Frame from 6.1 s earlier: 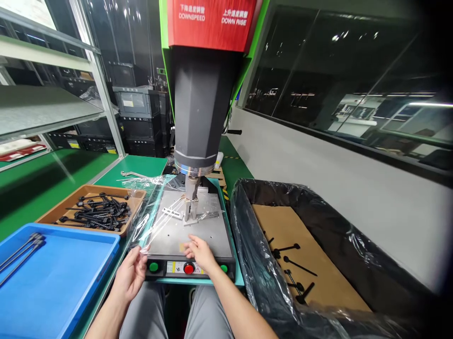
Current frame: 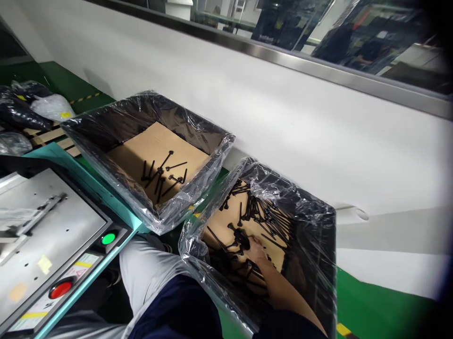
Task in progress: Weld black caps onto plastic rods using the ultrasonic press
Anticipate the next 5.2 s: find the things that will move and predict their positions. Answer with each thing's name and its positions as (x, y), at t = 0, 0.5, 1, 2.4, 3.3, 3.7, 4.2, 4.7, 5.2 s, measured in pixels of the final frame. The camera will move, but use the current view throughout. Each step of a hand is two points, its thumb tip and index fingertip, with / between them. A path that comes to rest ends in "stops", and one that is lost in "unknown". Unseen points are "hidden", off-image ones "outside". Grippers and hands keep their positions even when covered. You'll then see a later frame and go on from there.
black plastic rod with cap: hidden (217, 240) (211, 238) outside (39, 305) (9, 291) outside outside outside
right hand: (247, 250)/(246, 240) (223, 242)/(220, 244) (204, 246)/(200, 240) outside (14, 289)/(30, 276) outside outside outside outside

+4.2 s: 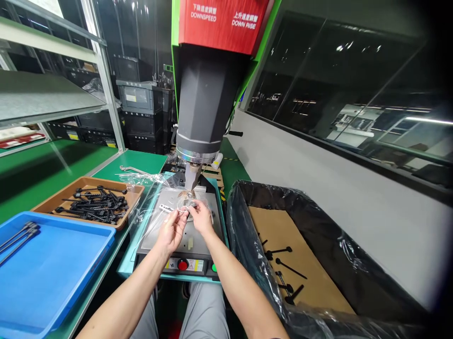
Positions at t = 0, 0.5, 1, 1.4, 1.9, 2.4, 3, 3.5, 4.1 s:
left hand: (178, 212)/(178, 211) (177, 210)/(178, 209) (177, 212)/(177, 210) (175, 214)/(175, 213) (165, 219)/(164, 219) (159, 221)/(159, 219) (160, 220)/(160, 217) (162, 250)/(161, 247) (146, 261)/(138, 256)
right hand: (190, 207)/(190, 201) (187, 194)/(189, 190) (188, 194)/(189, 190) (185, 195)/(190, 192) (193, 218)/(198, 205) (206, 205)/(201, 203) (203, 204)/(200, 204) (205, 237)/(203, 235) (217, 268)/(227, 258)

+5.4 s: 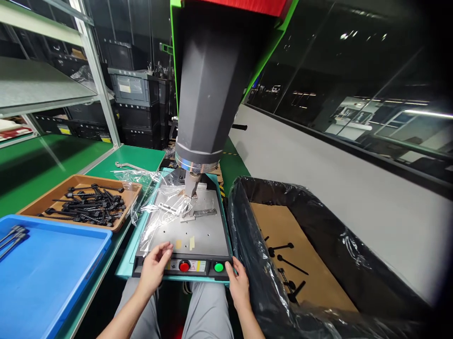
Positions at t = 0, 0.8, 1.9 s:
clear plastic film sheet: (166, 207) (157, 196) (166, 200)
black plastic rod with cap: (191, 202) (188, 206) (190, 242)
left hand: (171, 249)/(170, 243) (136, 214)/(137, 204) (150, 220)/(155, 214)
right hand: (229, 263)/(232, 257) (183, 222)/(184, 210) (186, 238)/(191, 231)

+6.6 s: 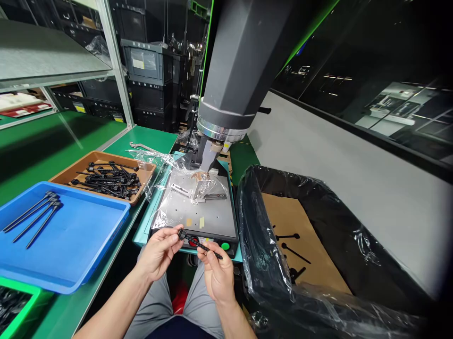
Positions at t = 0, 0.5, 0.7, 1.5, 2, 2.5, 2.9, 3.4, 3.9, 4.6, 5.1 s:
black plastic rod with cap: (200, 245) (199, 245) (199, 245) (204, 239) (219, 233) (210, 206) (209, 189) (208, 183) (207, 183) (207, 184) (204, 185)
left hand: (179, 236)/(175, 233) (181, 238)/(177, 234) (183, 238)/(180, 235) (201, 238)/(201, 235) (207, 229)/(205, 220) (192, 202)/(192, 201) (188, 196)/(186, 197) (188, 195)/(187, 195) (187, 197)/(187, 196) (184, 198)/(182, 199) (180, 191)/(181, 190)
right hand: (210, 253)/(210, 246) (207, 252)/(207, 246) (208, 253)/(208, 248) (207, 245)/(202, 236) (218, 218)/(216, 212) (208, 194)/(208, 188) (205, 185)/(206, 179) (204, 175)/(203, 171) (204, 177)/(206, 176) (209, 193)/(211, 185) (223, 179)/(222, 179)

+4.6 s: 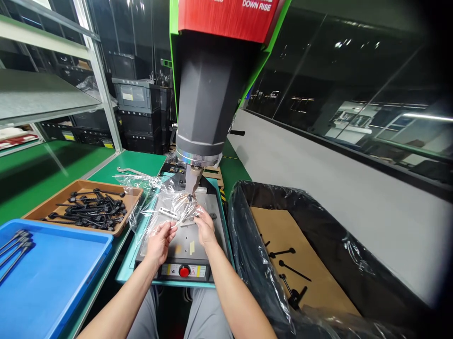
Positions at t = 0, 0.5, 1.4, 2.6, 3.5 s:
left hand: (171, 223)/(169, 224) (166, 216)/(168, 214) (172, 239)/(173, 236) unknown
right hand: (196, 216)/(198, 206) (210, 199)/(209, 199) (216, 211)/(206, 215) (220, 274)/(231, 260) (215, 250)/(216, 242)

